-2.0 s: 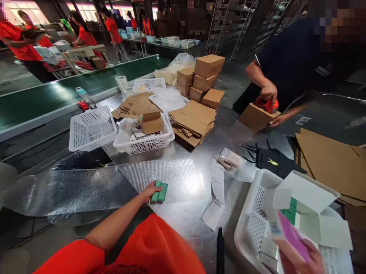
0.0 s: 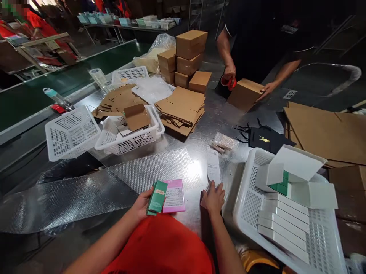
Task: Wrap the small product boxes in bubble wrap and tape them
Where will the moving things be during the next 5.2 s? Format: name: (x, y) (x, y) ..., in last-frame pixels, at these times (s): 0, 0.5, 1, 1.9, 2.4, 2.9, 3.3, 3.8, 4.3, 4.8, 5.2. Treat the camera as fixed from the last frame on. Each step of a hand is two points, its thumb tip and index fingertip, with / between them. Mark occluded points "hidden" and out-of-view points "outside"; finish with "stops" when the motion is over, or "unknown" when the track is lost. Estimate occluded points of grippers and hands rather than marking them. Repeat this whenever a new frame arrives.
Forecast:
slim green product box: (152, 201) (158, 196) (158, 215) (161, 228) (169, 218) (171, 207) (172, 201) hidden hidden hidden hidden
wider green product box: (158, 197) (164, 193) (167, 209) (171, 230) (179, 220) (180, 208) (181, 202) (181, 197) (183, 191) (182, 189) (182, 188)
pink and white product box: (173, 196) (173, 196) (188, 199) (193, 208) (195, 202) (195, 199) (188, 189) stops
left hand: (156, 187)/(164, 192) (160, 184)/(166, 189) (162, 205)/(175, 197) (166, 238)/(187, 216) (171, 239)/(193, 209) unknown
right hand: (205, 188)/(212, 182) (198, 194)/(203, 189) (189, 202)/(191, 191) (193, 214)/(196, 201) (194, 206)/(196, 196) (200, 201)/(199, 190) (211, 177)/(214, 174) (208, 177)/(211, 171) (208, 176)/(212, 171) stops

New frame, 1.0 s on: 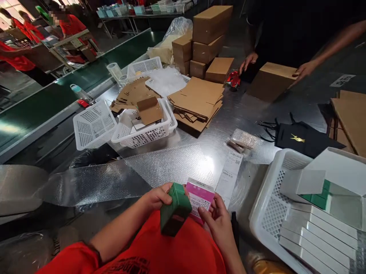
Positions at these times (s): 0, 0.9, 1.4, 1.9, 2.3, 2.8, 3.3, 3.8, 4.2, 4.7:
slim green product box: (168, 213) (170, 229) (179, 220) (181, 207) (183, 201) hidden hidden hidden hidden (189, 186)
wider green product box: (177, 209) (181, 232) (189, 225) (191, 210) (191, 203) (192, 197) (194, 191) (194, 189) (193, 188) (201, 188)
pink and white product box: (199, 200) (205, 211) (207, 205) (207, 201) (200, 188) stops
left hand: (172, 204)/(186, 197) (175, 241)/(199, 220) (181, 244)/(205, 214) unknown
right hand: (200, 204)/(203, 192) (205, 217)/(209, 203) (206, 209)/(208, 197) (213, 203)/(211, 192) (225, 178)/(229, 174) (222, 177)/(226, 171) (222, 176)/(227, 170) (221, 175)/(227, 170) (221, 174)/(227, 169) (203, 197)/(211, 180)

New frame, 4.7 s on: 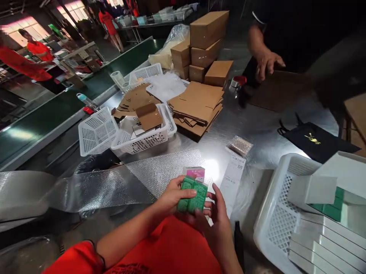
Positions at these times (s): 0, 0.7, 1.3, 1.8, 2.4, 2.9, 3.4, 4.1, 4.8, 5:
slim green product box: (186, 195) (181, 219) (183, 222) (183, 223) (183, 221) (185, 217) (181, 199) (182, 195) (185, 193) (186, 192)
wider green product box: (198, 197) (195, 218) (197, 220) (197, 221) (196, 220) (198, 218) (192, 199) (190, 194) (193, 194) (194, 194)
left hand: (198, 193)/(195, 180) (196, 197)/(204, 208) (191, 200)/(201, 212) (193, 201)/(201, 214) (190, 201)/(201, 214) (194, 199)/(202, 210) (189, 187)/(193, 187) (188, 187)/(192, 188) unknown
right hand: (200, 207)/(210, 187) (193, 235)/(199, 201) (199, 223)/(198, 197) (200, 224)/(197, 198) (200, 222)/(196, 198) (202, 217)/(199, 196) (221, 194)/(218, 183) (224, 182)/(228, 177) stops

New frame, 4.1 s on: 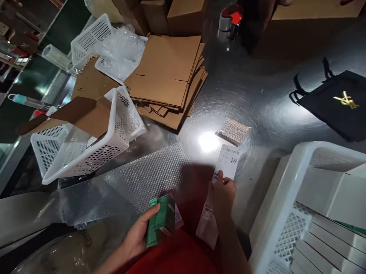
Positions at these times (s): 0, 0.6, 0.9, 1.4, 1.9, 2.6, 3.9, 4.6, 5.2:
slim green product box: (152, 224) (158, 217) (160, 214) (161, 216) (146, 229) (141, 271) outside outside outside
wider green product box: (165, 218) (170, 213) (172, 211) (173, 213) (160, 227) outside outside outside outside
right hand: (213, 180)/(219, 171) (213, 179)/(220, 171) (213, 178)/(218, 172) (213, 177)/(217, 172) (208, 185)/(216, 174) outside/(166, 255) outside outside outside

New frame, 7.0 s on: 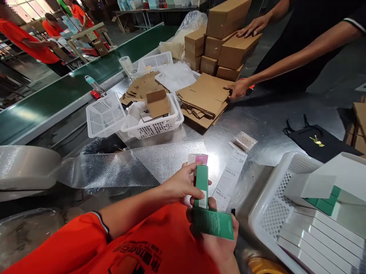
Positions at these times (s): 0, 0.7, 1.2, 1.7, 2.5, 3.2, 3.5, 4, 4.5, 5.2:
slim green product box: (201, 187) (204, 182) (203, 180) (201, 174) (203, 183) (189, 172) (190, 168) stops
wider green product box: (213, 223) (216, 215) (214, 214) (212, 201) (209, 185) (193, 172) (193, 169) (192, 169) (193, 170) (195, 169)
left hand: (206, 200)/(203, 162) (210, 191)/(206, 162) (209, 190)/(206, 162) (213, 172)/(208, 164) (212, 181)/(209, 177) (196, 168)/(198, 174) (193, 164)/(197, 170) (194, 165)/(195, 171) (195, 167)/(197, 172) (193, 166)/(199, 171)
right hand: (231, 211)/(210, 207) (234, 204)/(213, 199) (230, 201)/(211, 198) unknown

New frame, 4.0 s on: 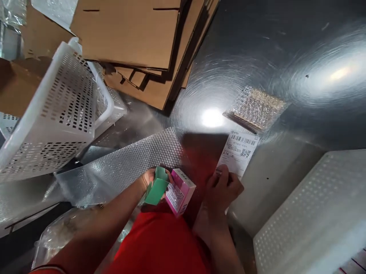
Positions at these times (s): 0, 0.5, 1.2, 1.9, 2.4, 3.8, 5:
left hand: (159, 179)/(167, 183) (164, 178)/(169, 184) (155, 187)/(170, 187) stops
right hand: (216, 175)/(222, 165) (217, 173)/(226, 161) (229, 177)/(231, 168) (229, 175)/(228, 166) (228, 174)/(229, 166) (227, 174)/(227, 168) (225, 174)/(228, 166)

